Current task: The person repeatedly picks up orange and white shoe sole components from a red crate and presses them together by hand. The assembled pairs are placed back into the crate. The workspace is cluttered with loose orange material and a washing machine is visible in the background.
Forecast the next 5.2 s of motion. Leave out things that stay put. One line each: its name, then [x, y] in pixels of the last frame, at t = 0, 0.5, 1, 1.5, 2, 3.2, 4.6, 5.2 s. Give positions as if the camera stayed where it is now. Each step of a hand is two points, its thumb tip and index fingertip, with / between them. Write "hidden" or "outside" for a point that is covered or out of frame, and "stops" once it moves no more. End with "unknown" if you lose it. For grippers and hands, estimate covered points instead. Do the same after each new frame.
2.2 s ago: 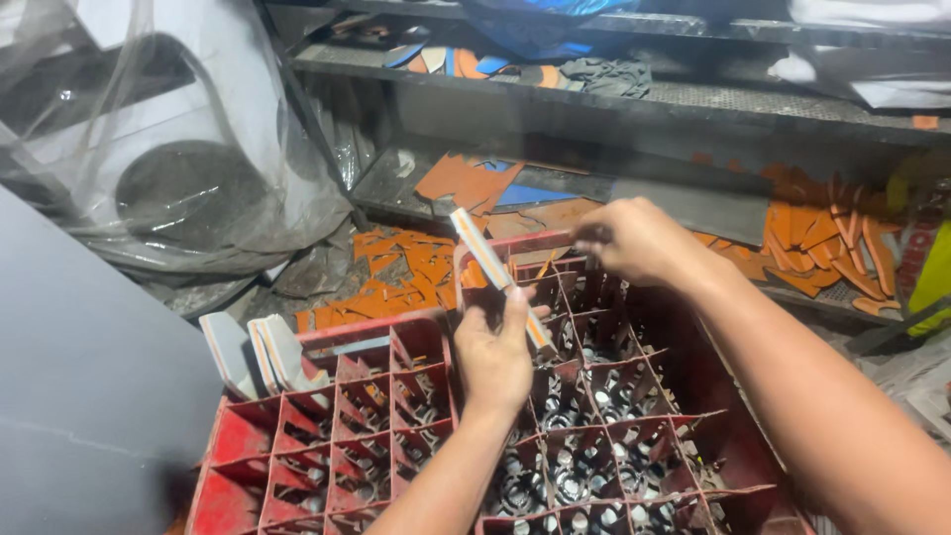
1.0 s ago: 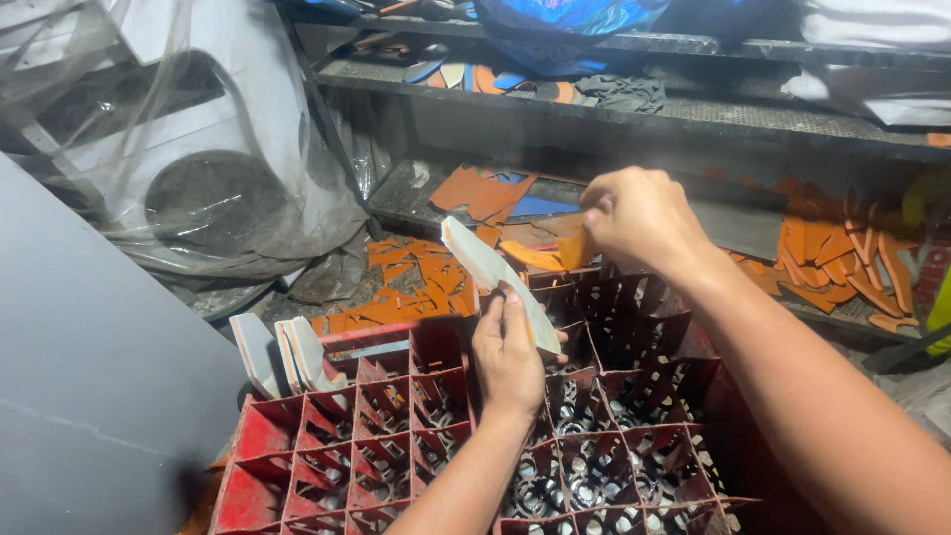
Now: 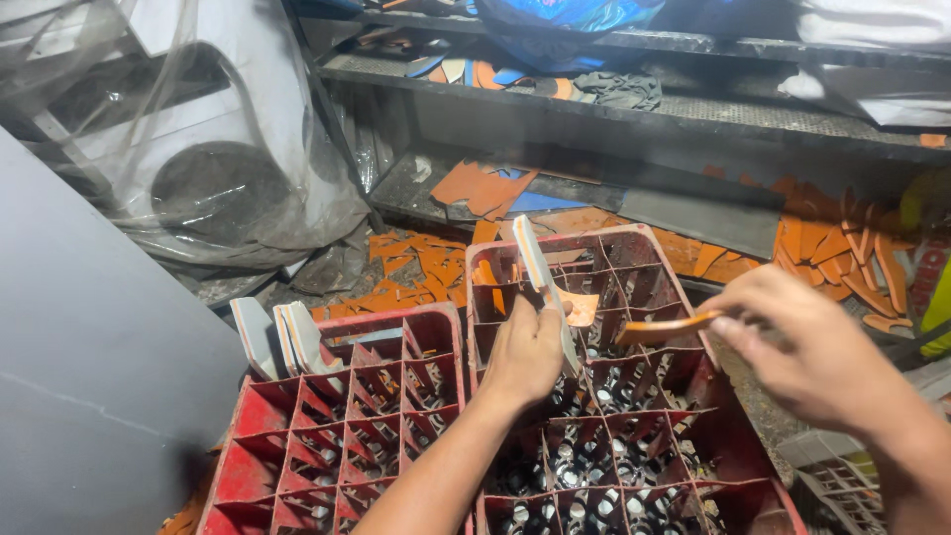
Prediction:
white layered sole piece with orange stripe: [545, 287] [558, 296] [622, 319] [692, 319] [673, 325] [656, 309] [659, 323] [664, 308]
curved orange sole piece: [666, 327] [673, 352] [603, 360] [614, 347] [614, 336] [620, 338] [623, 338] [627, 332]
left hand: [547, 300]/[546, 308] [556, 304]/[588, 299] [586, 336]/[599, 338] [610, 353]/[607, 342] [619, 358]/[611, 336] [621, 361]/[613, 346] [621, 361]/[621, 351] [625, 369]/[614, 351]
right hand: [713, 330]/[712, 315] [673, 299]/[670, 288] [633, 350]/[628, 337] [672, 343]/[640, 319] [632, 347]/[623, 313] [633, 340]/[622, 306] [631, 351]/[630, 323] [636, 336]/[634, 306]

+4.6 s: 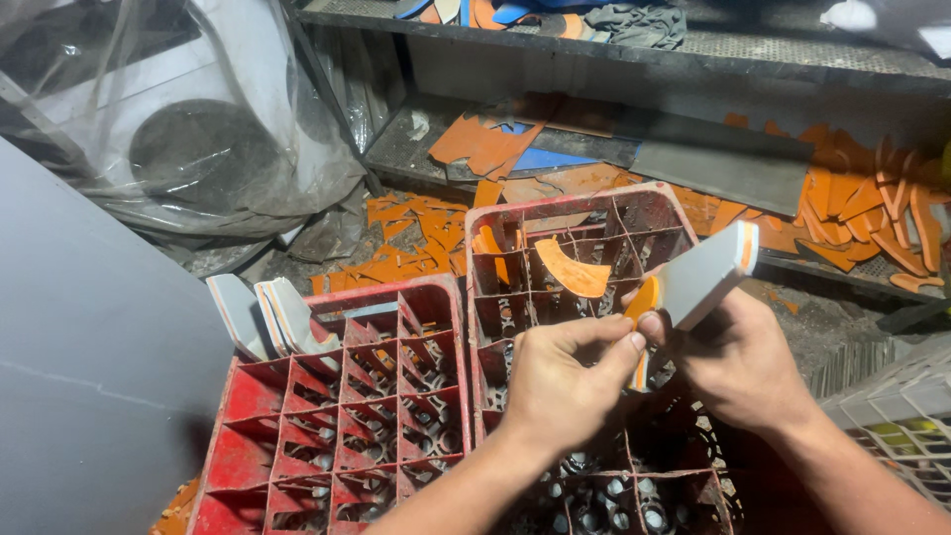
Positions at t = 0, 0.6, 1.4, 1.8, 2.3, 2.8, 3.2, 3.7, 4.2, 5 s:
white layered sole piece with orange stripe: [681, 294] [687, 277] [672, 264] [678, 266] [601, 281] [651, 272] [666, 283] [713, 318] [702, 315] [729, 294]
curved orange sole piece: [640, 312] [645, 305] [644, 309] [653, 306] [638, 317] [623, 326] [634, 312] [647, 334] [643, 334] [659, 337]
left hand: [638, 339]/[638, 327] [642, 346]/[630, 325] [640, 343]/[635, 332] [650, 336]/[651, 329] [610, 341]/[601, 339] [633, 355]/[610, 353] [634, 363]/[613, 338] [664, 378]/[641, 330] [659, 378]/[657, 359] [659, 369]/[652, 354]
right hand: [648, 326]/[648, 294] [655, 310]/[652, 276] [635, 383]/[638, 266] [634, 375]/[644, 263] [646, 325]/[631, 287] [656, 313]/[633, 282] [648, 323]/[634, 281] [663, 338]/[649, 301] [652, 344]/[638, 306] [690, 326]/[644, 275]

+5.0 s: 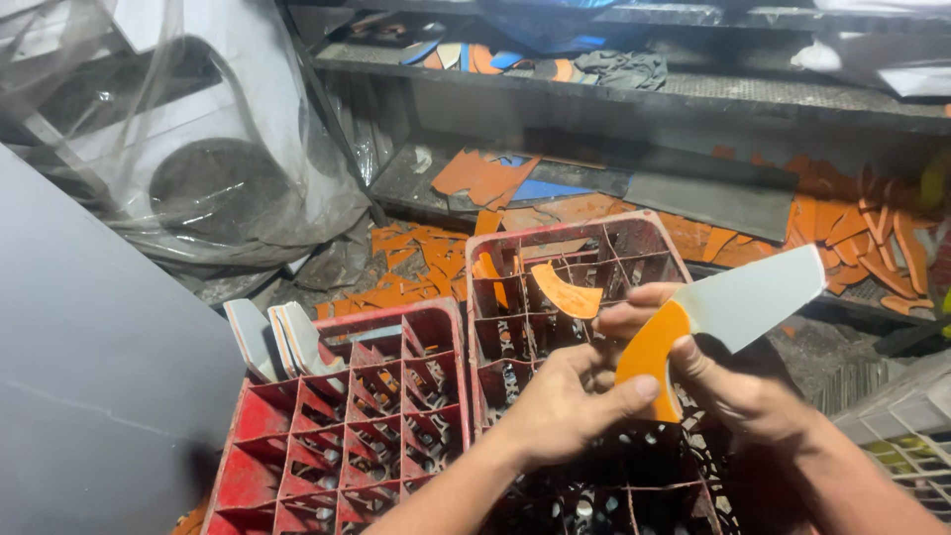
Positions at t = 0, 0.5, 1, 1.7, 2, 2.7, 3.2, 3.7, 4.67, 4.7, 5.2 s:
white layered sole piece with orange stripe: [713, 315] [710, 307] [555, 285] [481, 264] [460, 265] [449, 266] [458, 270] [447, 276] [464, 269] [464, 268] [493, 267]
curved orange sole piece: [651, 357] [645, 353] [580, 337] hidden hidden hidden hidden hidden hidden hidden hidden
curved orange sole piece with pale face: [566, 294] [566, 294] [566, 294] [640, 218] [630, 263] [617, 233] [624, 241] [545, 217] hidden hidden hidden
left hand: [652, 387]/[646, 374] [655, 376]/[649, 366] [578, 316]/[581, 302] [496, 282]/[506, 248] [468, 274]/[497, 254] [462, 278]/[477, 241] [470, 285]/[486, 247] [461, 289]/[477, 251] [479, 287]/[498, 253] [479, 287]/[499, 253] [513, 287]/[522, 254]
right hand: [676, 345]/[634, 298] [660, 325]/[635, 304] [642, 331]/[635, 278] [647, 245]/[664, 236] [651, 278]/[635, 278] [627, 239]/[603, 216] [629, 225]/[609, 219] [540, 221]/[538, 205] [565, 263]/[544, 261] [561, 263]/[543, 259] [610, 212]/[615, 218]

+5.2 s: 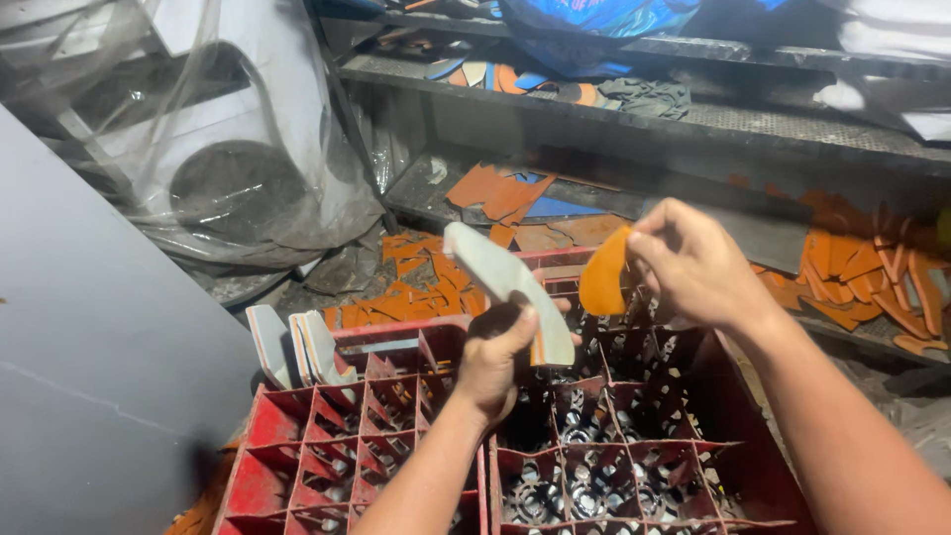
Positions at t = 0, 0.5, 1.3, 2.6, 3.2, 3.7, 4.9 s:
white layered sole piece with orange stripe: [513, 285] [575, 308] [580, 315] [567, 309] [573, 311] [578, 337] [644, 317]
curved orange sole piece: [603, 275] [622, 334] [602, 357] [596, 353] [592, 360] [601, 381] [636, 389]
left hand: [533, 308]/[541, 274] [587, 338]/[594, 313] [595, 356]/[595, 331] [589, 351]/[598, 328] [588, 358]/[595, 341] [598, 387]/[605, 359] [615, 403]/[617, 392]
right hand: [633, 238]/[637, 244] [630, 304]/[647, 312] [604, 337]/[601, 307] [594, 428]/[584, 295] [601, 444]/[584, 307] [601, 366]/[597, 330] [669, 349]/[662, 326]

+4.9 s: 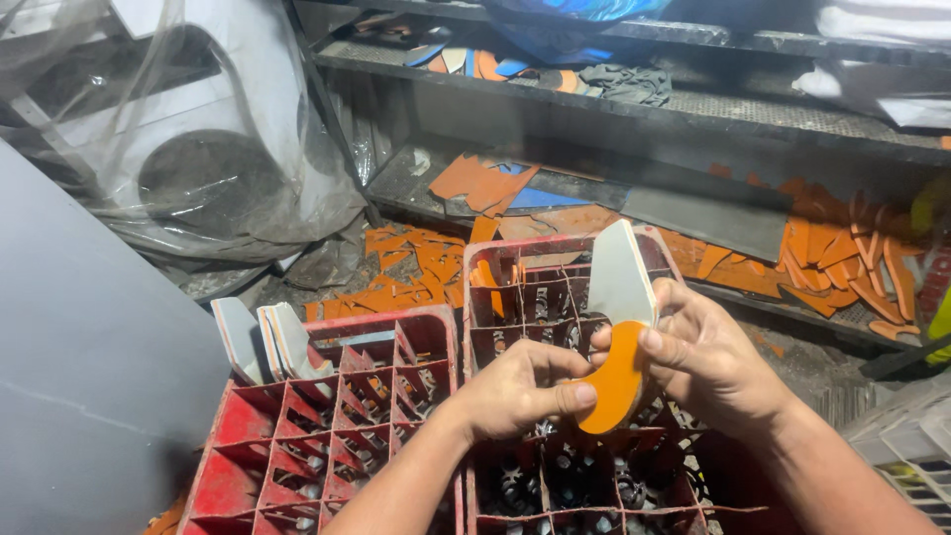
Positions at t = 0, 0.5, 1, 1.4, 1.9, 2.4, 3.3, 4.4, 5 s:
white layered sole piece with orange stripe: [624, 305] [629, 301] [624, 295] [637, 289] [628, 289] [787, 372] [689, 393] [600, 310] [613, 309]
curved orange sole piece: hidden hidden hidden [587, 340] [595, 348] [691, 442] [646, 443] [582, 354] hidden
curved orange sole piece: [617, 377] [610, 363] [614, 359] [613, 345] [615, 350] [727, 458] [664, 466] [609, 348] [611, 370]
left hand: [596, 392]/[599, 381] [623, 426]/[613, 384] [617, 409]/[603, 367] [615, 382]/[579, 345] [624, 384]/[604, 379] [612, 356]/[649, 380] [625, 397]/[647, 434] [608, 384]/[608, 342] [629, 431]/[603, 359]
right hand: [649, 336]/[642, 313] [639, 328]/[657, 317] [636, 335]/[649, 310] [639, 338]/[622, 293] [629, 334]/[612, 298] [867, 283]/[744, 377] [773, 354]/[648, 392] [608, 349]/[585, 340] [629, 354]/[586, 328]

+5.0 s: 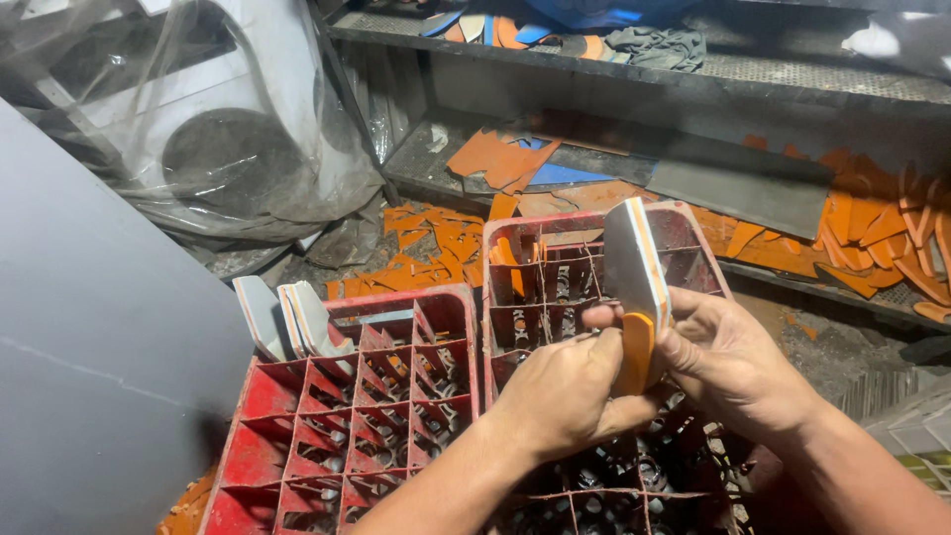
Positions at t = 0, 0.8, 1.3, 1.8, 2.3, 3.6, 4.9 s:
white layered sole piece with orange stripe: [639, 288] [633, 287] [631, 298] [640, 291] [730, 252] hidden hidden
curved orange sole piece: [636, 351] [633, 342] [635, 348] [646, 341] [725, 331] hidden hidden
white layered sole piece with orange stripe: [319, 321] [319, 321] [319, 321] [319, 321] [319, 321] [319, 321] [621, 131]
left hand: [653, 412]/[627, 339] [639, 391]/[604, 340] [642, 375]/[628, 368] [666, 373]/[632, 363] [659, 394]/[637, 370] [658, 383]/[648, 358] [588, 280]/[549, 267]
right hand: [656, 334]/[610, 308] [629, 340]/[613, 303] [656, 317]/[635, 318] [678, 298]/[643, 293] [736, 239]/[683, 257] unknown

